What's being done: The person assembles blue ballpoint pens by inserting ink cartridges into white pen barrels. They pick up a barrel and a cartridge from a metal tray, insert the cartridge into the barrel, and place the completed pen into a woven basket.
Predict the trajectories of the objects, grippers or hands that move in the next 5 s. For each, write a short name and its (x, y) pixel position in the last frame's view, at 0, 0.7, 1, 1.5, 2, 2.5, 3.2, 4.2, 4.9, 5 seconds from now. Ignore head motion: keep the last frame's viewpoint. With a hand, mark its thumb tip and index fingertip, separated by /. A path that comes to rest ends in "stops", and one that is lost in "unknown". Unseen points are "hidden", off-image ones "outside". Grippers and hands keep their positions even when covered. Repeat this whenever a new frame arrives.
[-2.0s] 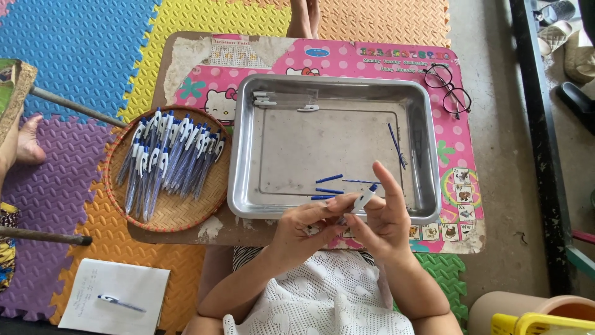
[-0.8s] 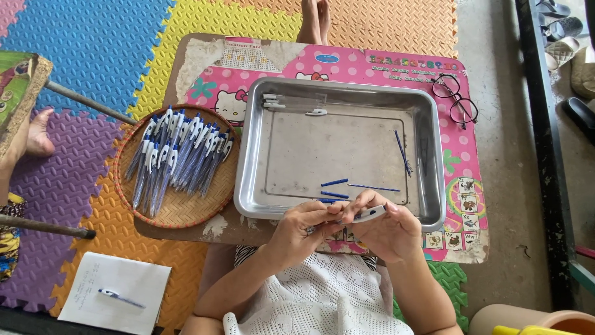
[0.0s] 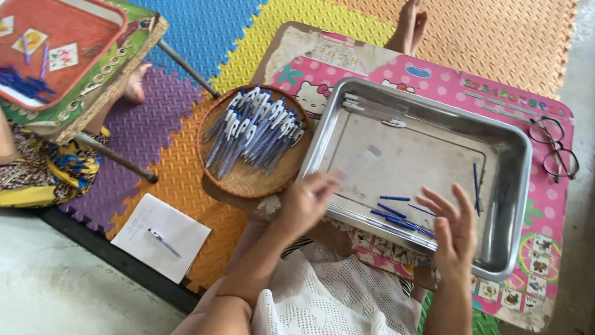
blue and white ballpoint pen: (353, 166) (225, 150) (224, 147) (238, 142) (238, 148) stops
thin blue ink cartridge: (430, 212) (430, 212) (430, 212) (430, 212) (430, 212) (430, 212) (430, 212) (456, 223) (470, 256) (468, 255)
left hand: (339, 187)/(344, 179) (236, 157)/(233, 139) (236, 160)/(238, 149) (238, 144)/(235, 137) (336, 141)/(343, 132) (416, 214)/(417, 205) (421, 197)/(423, 202) (433, 214)/(424, 213) (403, 233)/(417, 228) (403, 232)/(417, 228)
right hand: (440, 219)/(454, 186) (450, 215)/(461, 191) (450, 216)/(460, 192) (450, 216)/(457, 193) (466, 221)/(472, 201) (520, 253)/(530, 248) (511, 249)/(521, 243) (480, 233)/(507, 212) (488, 266)/(486, 258) (485, 264)/(482, 256)

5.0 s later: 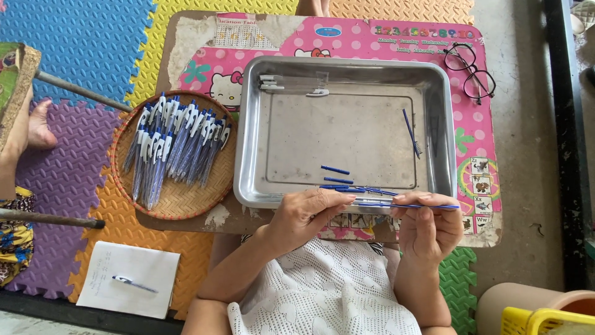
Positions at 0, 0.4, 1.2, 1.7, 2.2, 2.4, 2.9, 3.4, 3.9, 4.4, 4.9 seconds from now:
clear pen barrel with white clip: (307, 93) (307, 93) (312, 104) (338, 169) (337, 210) (333, 200) (312, 174) (311, 174) (332, 203) (350, 218) (352, 223)
thin blue ink cartridge: (412, 206) (388, 199) (406, 182) (410, 181) (395, 193) (363, 175) hidden hidden hidden hidden hidden
blue pen plunger: hidden hidden hidden hidden hidden hidden (354, 190) (356, 188) (368, 206) (400, 190) (390, 195)
left hand: (343, 206)/(353, 198) (349, 201)/(358, 196) (293, 107)/(302, 101) (321, 168)/(333, 163) (321, 221)/(336, 209) (321, 216)/(336, 199) (309, 191)/(312, 157) (310, 190)/(311, 160) (329, 219)/(335, 189) (336, 237)/(350, 211) (337, 243)/(352, 217)
right hand: (428, 210)/(425, 203) (394, 203)/(391, 199) (422, 188)/(417, 181) (429, 188)/(427, 183) (394, 198)/(397, 190) (361, 184)/(385, 150) (357, 178)/(351, 167) (350, 196)/(344, 187) (378, 206)/(374, 199) (414, 186)/(407, 180) (393, 194)/(386, 190)

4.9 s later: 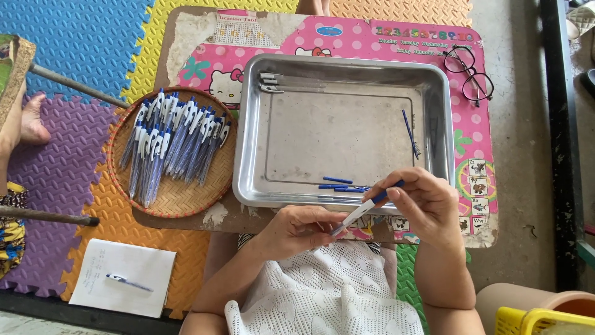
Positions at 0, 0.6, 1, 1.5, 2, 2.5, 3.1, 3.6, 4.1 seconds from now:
clear pen barrel with white clip: (349, 221) (351, 219) (351, 225) (355, 200) (343, 203) (347, 205) (254, 166) (154, 167) (162, 169)
blue pen plunger: (387, 193) (386, 179) (380, 190) (371, 181) (378, 187) (383, 185) hidden hidden hidden
left hand: (333, 240)/(348, 214) (344, 237)/(356, 212) (346, 243)/(356, 217) (342, 222)/(343, 203) (334, 208)/(335, 199) (342, 213)/(344, 198) (264, 173)/(265, 164) (164, 169)/(159, 161) (226, 150)/(225, 138)
right hand: (389, 191)/(382, 188) (396, 188)/(384, 164) (385, 203)/(372, 179) (342, 209)/(345, 168) (392, 181)/(339, 184) (377, 198)/(355, 190) (378, 179)/(367, 153) (369, 183)/(363, 156) (470, 175)/(469, 165)

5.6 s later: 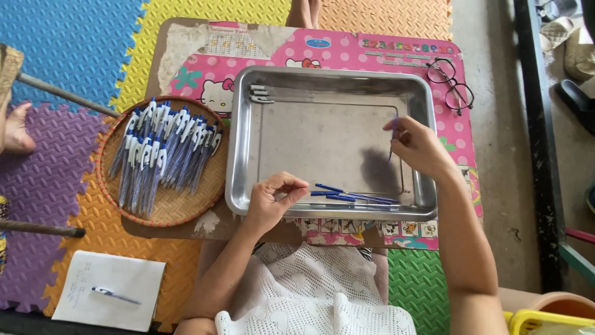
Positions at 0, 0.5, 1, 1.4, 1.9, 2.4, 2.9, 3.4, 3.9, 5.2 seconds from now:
thin blue ink cartridge: (393, 136) (378, 204) (360, 191) (375, 172) (377, 175) (377, 175) (377, 177) (374, 180) (372, 206) hidden
clear pen barrel with white clip: (275, 88) (275, 88) (275, 88) (275, 88) (283, 106) (288, 172) (284, 176) (304, 200) (311, 221) (259, 185)
clear pen barrel with white clip: (277, 94) (277, 94) (277, 94) (277, 94) (287, 110) (297, 165) (295, 168) (293, 172) (293, 172) (318, 142)
clear pen barrel with white clip: (278, 100) (278, 100) (278, 100) (278, 100) (286, 114) (298, 174) (287, 170) stops
left hand: (308, 192)/(307, 187) (323, 216)/(318, 200) (344, 204)/(349, 197) (289, 110)/(303, 94) (279, 117)/(285, 108) (287, 171)/(291, 168) (284, 193)/(310, 188) (294, 206)/(306, 207) (298, 225)/(319, 205) (253, 199)/(257, 179)
right hand: (393, 146)/(387, 130) (375, 209)/(378, 203) (361, 196)/(359, 194) (385, 176)/(380, 169) (384, 178)/(380, 170) (384, 178)/(380, 170) (384, 180)/(380, 172) (387, 182)/(384, 174) (364, 210)/(362, 203) (334, 154)/(332, 146)

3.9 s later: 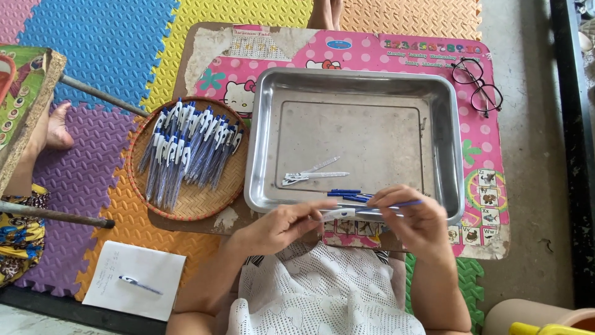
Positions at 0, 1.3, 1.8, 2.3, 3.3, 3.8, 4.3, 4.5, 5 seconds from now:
clear pen barrel with white clip: (327, 216) (278, 180) (276, 176) (272, 180) (298, 189) (306, 201) (311, 194) (316, 196) (341, 210)
clear pen barrel with white clip: (311, 171) (336, 141) stops
blue pen plunger: hidden (356, 194) (356, 194) (337, 185) (348, 203) (344, 205) (363, 201) (362, 203) (391, 193)
blue pen plunger: (346, 191) (346, 191) (343, 178) (334, 164) stops
left hand: (314, 223)/(336, 203) (271, 196)/(275, 176) (272, 193)/(275, 173) (281, 195)/(285, 176) (329, 212)/(322, 185) (334, 213)/(331, 192) (343, 213)/(336, 196) (341, 218)/(337, 200) (344, 222)/(356, 212)
right hand: (382, 210)/(380, 202) (352, 154)/(350, 145) (377, 192)/(372, 185) (346, 180)/(345, 176) (367, 205)/(357, 194) (338, 216)/(335, 206) (364, 205)/(362, 199) (372, 206)/(366, 194) (408, 192)/(406, 183)

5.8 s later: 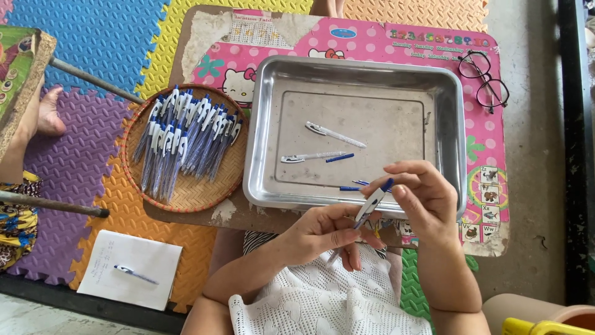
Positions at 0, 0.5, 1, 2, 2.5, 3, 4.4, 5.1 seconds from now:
clear pen barrel with white clip: (358, 223) (358, 232) (364, 194) (355, 194) (319, 167) (166, 157) (174, 164) (174, 164)
blue pen plunger: (387, 185) (383, 195) (378, 173) (380, 174) (335, 142) hidden hidden hidden
thin blue ink cartridge: hidden hidden hidden hidden (366, 187) (366, 187) (382, 184) (443, 187)
left hand: (357, 234)/(378, 211) (353, 244)/(380, 223) (353, 226)/(364, 206) (342, 212)/(353, 200) (311, 190)/(313, 172) (177, 162)/(165, 153) (355, 177)/(351, 169) (398, 190)/(394, 177)
right hand: (396, 189)/(387, 171) (396, 205)/(384, 192) (352, 210)/(363, 162) (369, 208)/(352, 174) (372, 178)/(372, 167) (387, 178)/(388, 179) (445, 174)/(447, 164) (457, 196)/(444, 187)

